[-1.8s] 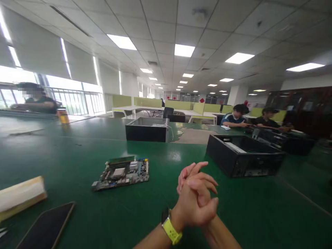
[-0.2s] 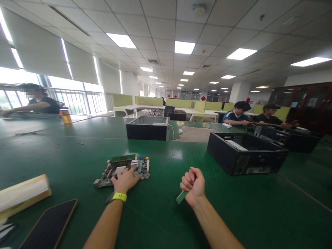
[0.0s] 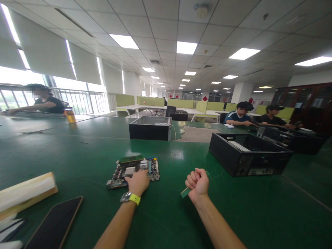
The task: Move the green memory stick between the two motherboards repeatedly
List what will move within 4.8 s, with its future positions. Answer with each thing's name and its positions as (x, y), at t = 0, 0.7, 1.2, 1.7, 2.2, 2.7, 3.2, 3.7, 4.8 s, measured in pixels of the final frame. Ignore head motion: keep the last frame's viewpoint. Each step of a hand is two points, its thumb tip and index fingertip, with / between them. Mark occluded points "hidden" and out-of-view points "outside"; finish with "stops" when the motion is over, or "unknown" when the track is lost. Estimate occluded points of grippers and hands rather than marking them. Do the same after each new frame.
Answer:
bare motherboard: (134, 173) (187, 212) (187, 211) (187, 211) (187, 211) (187, 211) (187, 211) (187, 211) (169, 181)
green memory stick: (131, 159) (169, 165) (171, 162) (186, 175) (184, 182) (183, 183) (185, 182) (182, 182) (131, 148)
green memory stick: (186, 192) (197, 180) (197, 177) (201, 174) (198, 180) (196, 181) (196, 181) (196, 181) hidden
left hand: (146, 176)/(150, 172) (173, 169)/(171, 168) (164, 166)/(163, 166) (176, 178)/(175, 179) (170, 184)/(173, 184) (168, 185)/(171, 184) (179, 186)/(182, 178) (168, 184)/(171, 182) (180, 200)/(181, 187)
right hand: (197, 168)/(201, 180) (194, 181)/(196, 185) (193, 176)/(195, 177) (197, 176)/(198, 178) (195, 184)/(196, 186) (194, 185)/(193, 184) (194, 183)/(194, 185) (193, 184)/(194, 186) (240, 145)/(241, 146)

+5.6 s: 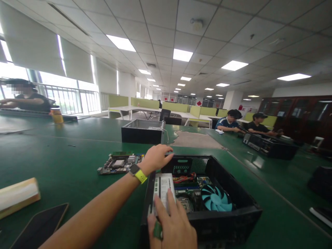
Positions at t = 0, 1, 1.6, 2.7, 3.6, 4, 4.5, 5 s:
bare motherboard: (119, 165) (119, 165) (119, 165) (123, 164) (144, 177) (169, 210) stops
black computer case with blue fan: (200, 197) (191, 204) (191, 204) (197, 193) (230, 160) stops
green memory stick: (121, 154) (121, 154) (121, 154) (121, 154) (121, 154) (121, 154) (168, 184) (169, 185)
green memory stick: (158, 228) (213, 173) hidden hidden hidden hidden hidden (181, 187)
left hand: (173, 155)/(172, 151) (180, 198)/(178, 193) (174, 201)/(175, 196) (126, 172)/(125, 168) (147, 195)/(146, 184) (178, 231)/(175, 226) (158, 184)/(160, 182) (158, 184)/(159, 184)
right hand: (150, 222)/(157, 197) (195, 183)/(195, 180) (195, 187)/(195, 181) (125, 243)/(133, 233) (196, 165)/(194, 167) (179, 184)/(182, 180) (181, 189)/(179, 186) (181, 189)/(179, 189)

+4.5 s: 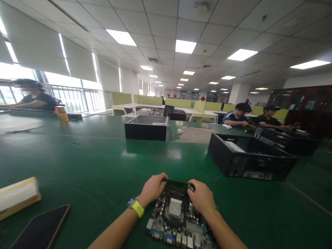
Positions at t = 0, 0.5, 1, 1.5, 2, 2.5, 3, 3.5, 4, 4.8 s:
bare motherboard: (178, 215) (178, 215) (178, 215) (178, 215) (178, 215) (187, 217) (182, 209) (135, 172) (122, 171) (122, 171)
black computer case with blue fan: (250, 157) (250, 157) (250, 157) (250, 157) (250, 157) (250, 157) (250, 157) (249, 157) (226, 188) (194, 203)
green memory stick: (177, 184) (177, 185) (177, 185) (177, 185) (176, 185) (117, 161) stops
green memory stick: hidden (191, 187) (190, 187) (191, 187) (191, 187) (210, 173) (225, 162) (240, 152) (199, 197) (197, 163)
left hand: (165, 183)/(167, 181) (164, 184)/(166, 184) (165, 184)/(166, 183) (165, 183)/(166, 184) (162, 183)/(167, 181) (191, 214)/(191, 194) (200, 241)/(204, 236) (148, 180)/(151, 172) (176, 155)/(175, 151) (179, 190)/(179, 189)
right hand: (191, 189)/(188, 186) (191, 190)/(189, 188) (191, 190)/(188, 185) (191, 190)/(189, 187) (191, 189)/(189, 185) (194, 180)/(195, 178) (237, 148)/(239, 150) (237, 150)/(237, 151) (192, 191)/(194, 178) (195, 169)/(200, 168)

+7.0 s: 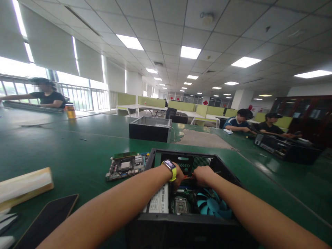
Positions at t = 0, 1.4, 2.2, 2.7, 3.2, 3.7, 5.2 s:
left hand: (174, 197)/(174, 191) (175, 197)/(175, 191) (171, 197)/(176, 190) (173, 197)/(175, 190) (172, 196)/(173, 190) (172, 196)/(173, 190) (174, 185)/(173, 185)

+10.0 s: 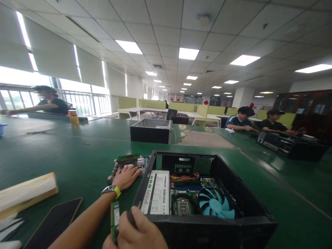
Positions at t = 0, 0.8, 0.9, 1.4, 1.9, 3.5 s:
bare motherboard: (130, 168) (132, 168) (132, 169) (158, 189) (183, 223) (170, 194)
black computer case with blue fan: (200, 201) (236, 161) (239, 159) (239, 156) stops
green memory stick: (128, 158) (128, 158) (128, 158) (128, 158) (182, 189) (164, 177)
green memory stick: (115, 220) (203, 152) (212, 154) (210, 177) (195, 192) hidden
left hand: (139, 171)/(139, 168) (138, 173)/(138, 168) (138, 173)/(138, 168) (163, 199)/(166, 189) (178, 196)/(178, 186) (180, 217)/(185, 208)
right hand: outside/(110, 238) (205, 161)/(202, 157) (212, 160)/(210, 156) (206, 176)/(205, 179) (192, 192)/(193, 191) (228, 148)/(228, 152)

